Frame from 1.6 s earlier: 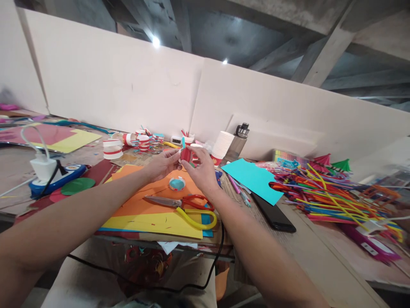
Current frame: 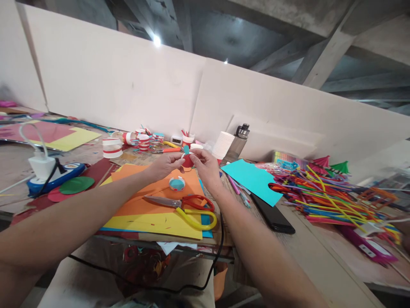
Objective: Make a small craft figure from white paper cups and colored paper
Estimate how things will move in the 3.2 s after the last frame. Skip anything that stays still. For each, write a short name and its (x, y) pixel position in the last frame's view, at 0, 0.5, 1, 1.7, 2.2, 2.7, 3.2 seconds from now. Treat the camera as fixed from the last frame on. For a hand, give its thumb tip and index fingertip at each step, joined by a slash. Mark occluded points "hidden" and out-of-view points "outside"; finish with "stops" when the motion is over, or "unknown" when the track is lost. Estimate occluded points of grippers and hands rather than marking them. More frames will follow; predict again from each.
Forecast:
left hand: (190, 161)/(189, 167) (189, 160)/(190, 167) (188, 162)/(188, 168) (186, 155)/(189, 157) (182, 151)/(187, 155) (184, 154)/(189, 158) (184, 155)/(190, 161)

